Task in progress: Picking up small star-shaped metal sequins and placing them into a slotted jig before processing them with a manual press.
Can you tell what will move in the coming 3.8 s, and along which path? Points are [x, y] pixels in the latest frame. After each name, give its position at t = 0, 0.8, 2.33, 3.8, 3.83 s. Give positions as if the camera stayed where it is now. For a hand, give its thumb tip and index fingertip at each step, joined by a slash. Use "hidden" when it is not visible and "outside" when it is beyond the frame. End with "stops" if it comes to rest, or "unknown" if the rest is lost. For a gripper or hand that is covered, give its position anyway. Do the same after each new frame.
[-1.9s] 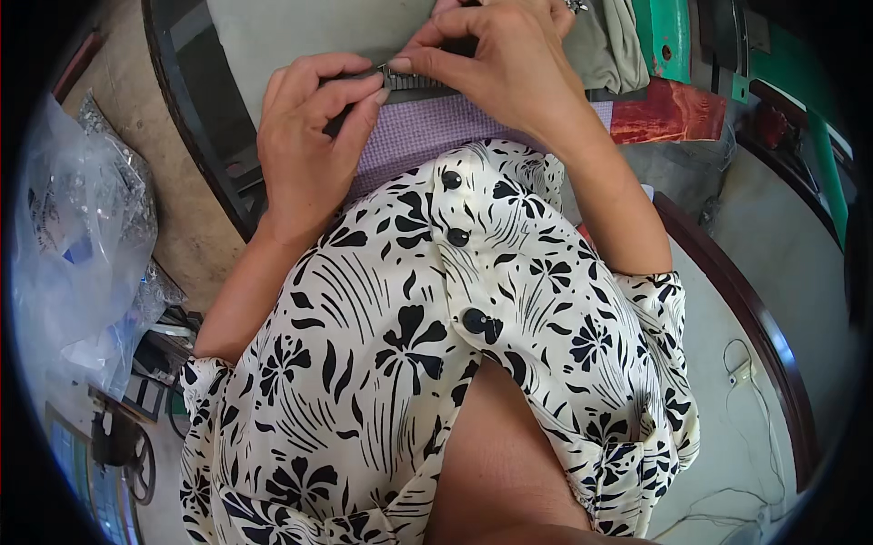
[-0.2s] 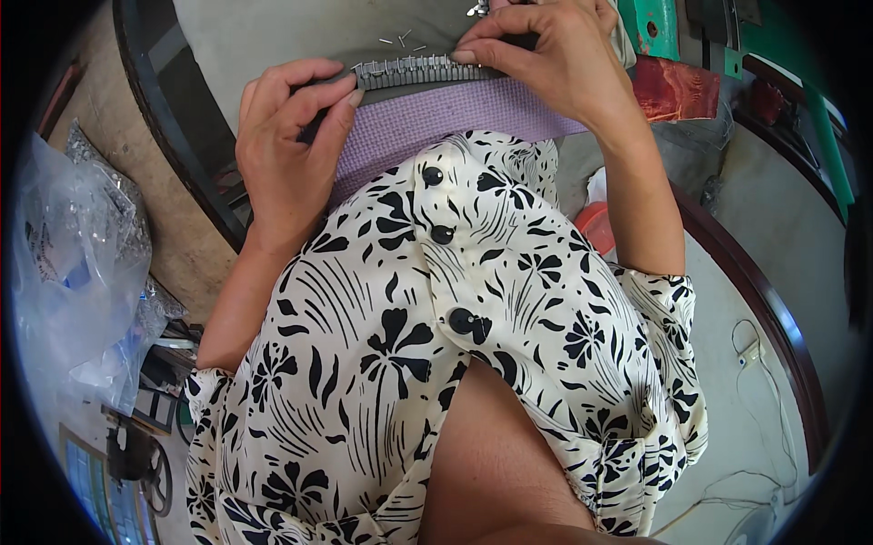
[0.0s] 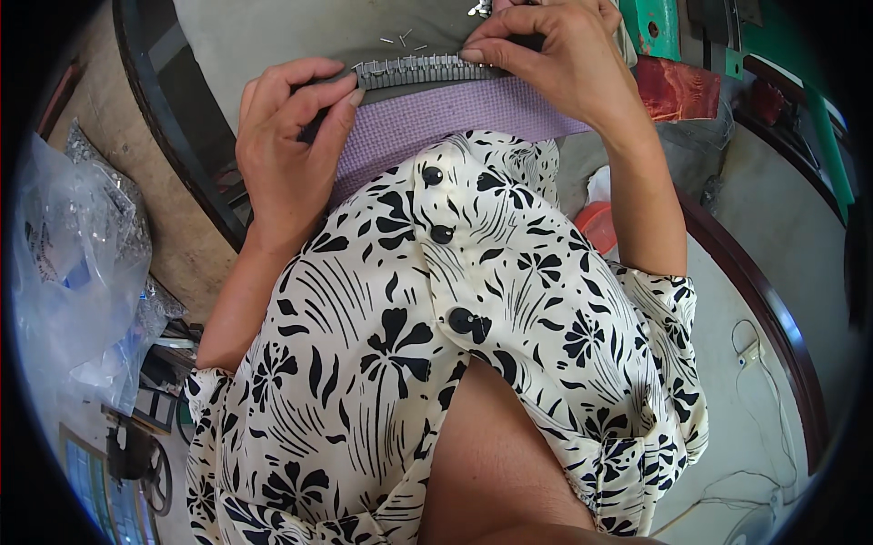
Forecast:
slotted metal jig: [425, 72] [431, 75] [450, 72] [441, 75] [441, 75]
right hand: [486, 66]/[483, 49] [426, 45]/[416, 27] [540, 41]/[540, 30] [448, 17]/[453, 4] [451, 14]/[457, 0]

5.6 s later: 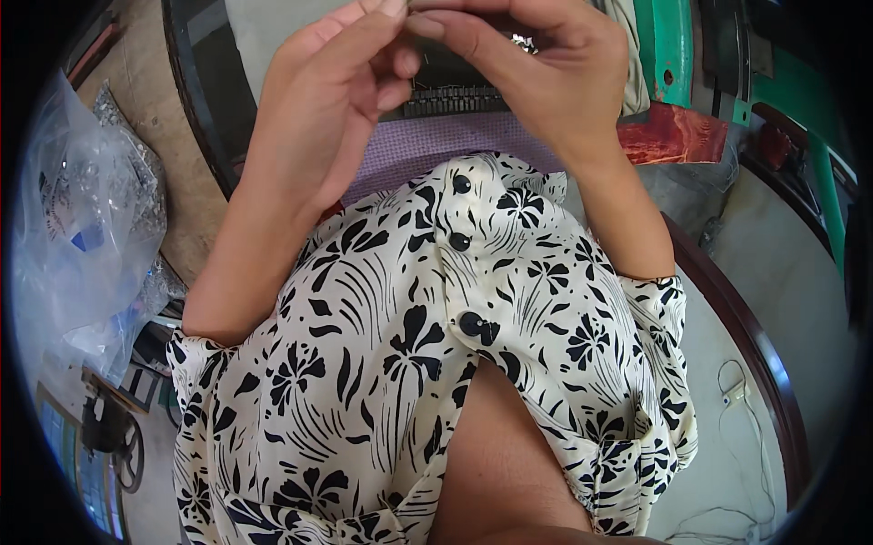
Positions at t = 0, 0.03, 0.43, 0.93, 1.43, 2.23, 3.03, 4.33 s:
flat dark metal strip: hidden hidden hidden hidden hidden [543, 102] [615, 126] [615, 127]
left hand: [360, 8]/[403, 12] [360, 10]/[405, 12] [360, 2]/[403, 3] [343, 70]/[340, 64] [388, 124]/[370, 96] [398, 128]/[388, 106] [390, 128]/[382, 107] [387, 134]/[381, 108]
right hand: [433, 15]/[425, 1] [430, 14]/outside [429, 3]/outside [439, 71]/[439, 58] [429, 84]/[422, 70] [562, 114]/[562, 97] [618, 138]/[629, 122] [506, 148]/[488, 124]

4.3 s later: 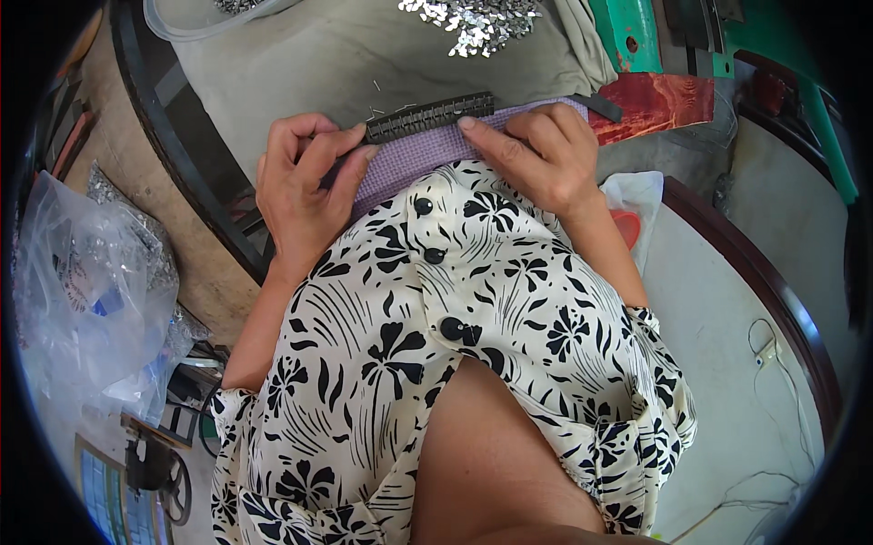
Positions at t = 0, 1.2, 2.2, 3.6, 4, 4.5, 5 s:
slotted metal jig: [428, 117] [429, 111] [421, 102] [611, 44] [688, 19] [695, 49] [678, 37]
flat dark metal strip: [597, 106] [582, 120] [428, 115] [644, 58] [708, 34] [713, 78] [698, 47]
left hand: [369, 154]/[357, 130] [340, 116]/[325, 124] [365, 122]/[344, 136] [544, 18]/outside outside [695, 16]/[685, 7] [645, 21]/[686, 26]
right hand: [491, 146]/[466, 127] [599, 144]/[612, 117] [479, 118]/[474, 90] [655, 99]/[682, 86] [707, 80]/[725, 71] [699, 121]/[716, 116] [673, 57]/[692, 56]

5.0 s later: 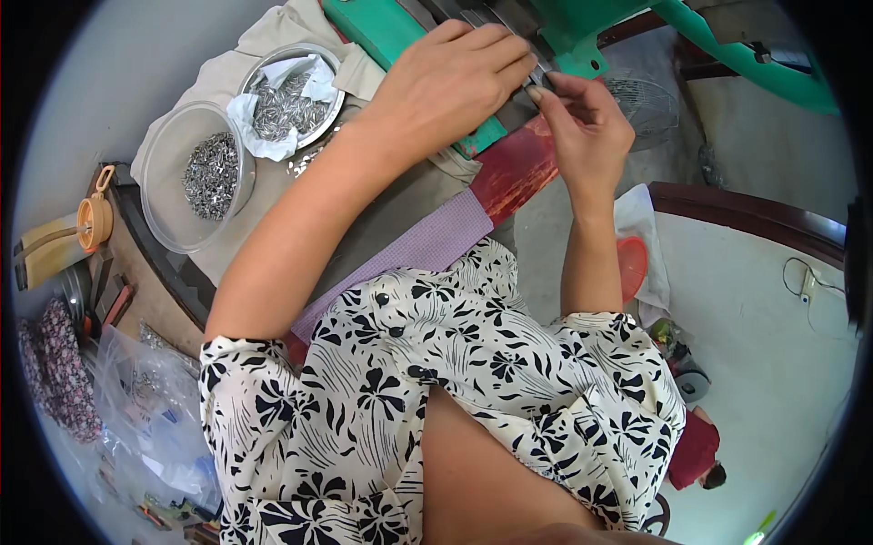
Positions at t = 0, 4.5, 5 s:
slotted metal jig: [529, 76] [485, 66] [485, 66]
flat dark metal strip: [540, 75] [500, 63] [500, 63]
green press lever: [750, 68] hidden [693, 75]
left hand: [489, 89]/[524, 63] [476, 103]/[433, 26] [480, 106]/[433, 23]

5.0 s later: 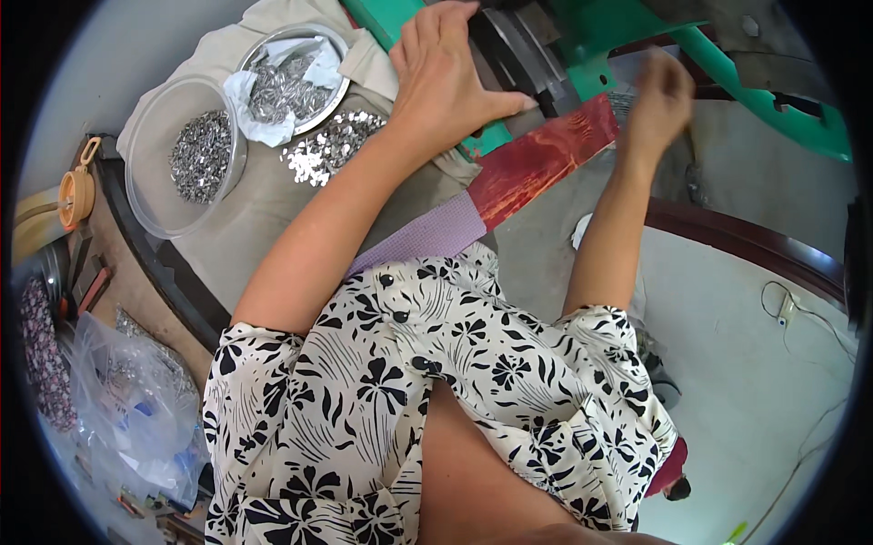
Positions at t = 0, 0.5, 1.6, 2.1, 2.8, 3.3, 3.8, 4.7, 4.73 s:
slotted metal jig: [522, 57] [522, 57] hidden [353, 143] [413, 232] [394, 246] [394, 246] [400, 242] [401, 242]
flat dark metal strip: [537, 57] [537, 57] hidden [481, 160] [483, 173] [485, 185] stops
left hand: [515, 97]/[474, 7] [532, 89]/[490, 2] [204, 119]/[206, 67] [292, 169]/[319, 138] [391, 254]/[384, 236] [369, 185]/[360, 178] [332, 201]/[328, 190] [375, 258]/[367, 245] [375, 258]/[367, 244]
right hand: [667, 58]/[661, 56] [577, 60]/[582, 46] [294, 26]/outside [518, 126]/[511, 118] [427, 173]/[423, 163] [400, 183]/[382, 163] [401, 182]/[395, 172] [391, 194]/[406, 184] [387, 198]/[403, 187]

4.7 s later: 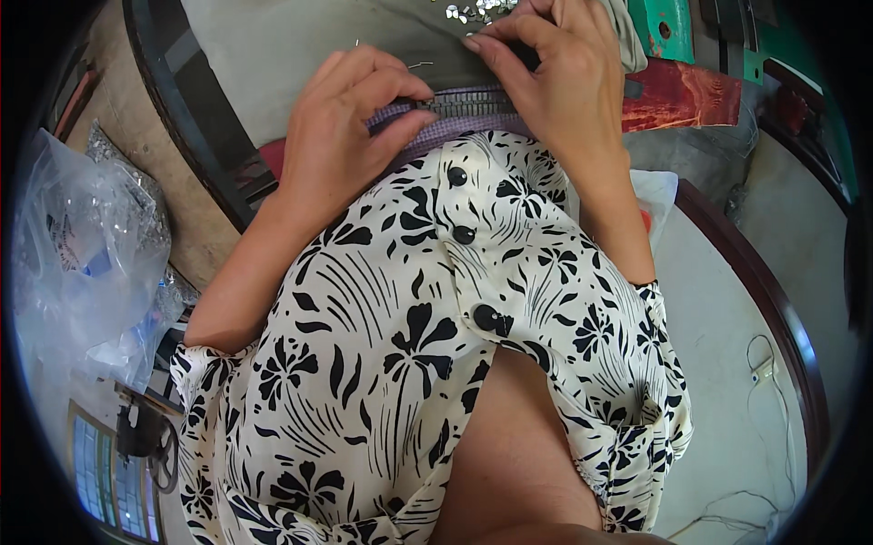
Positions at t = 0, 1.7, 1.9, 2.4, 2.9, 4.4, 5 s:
left hand: [417, 116]/[414, 93] [375, 84]/[365, 75] [378, 32]/[370, 21] outside [413, 116]/[409, 101] [405, 10]/outside [426, 4]/outside
right hand: [476, 42]/[505, 37] outside outside [459, 26]/[467, 15] [457, 119]/[457, 105] [477, 45]/[484, 31] [492, 55]/[502, 41]

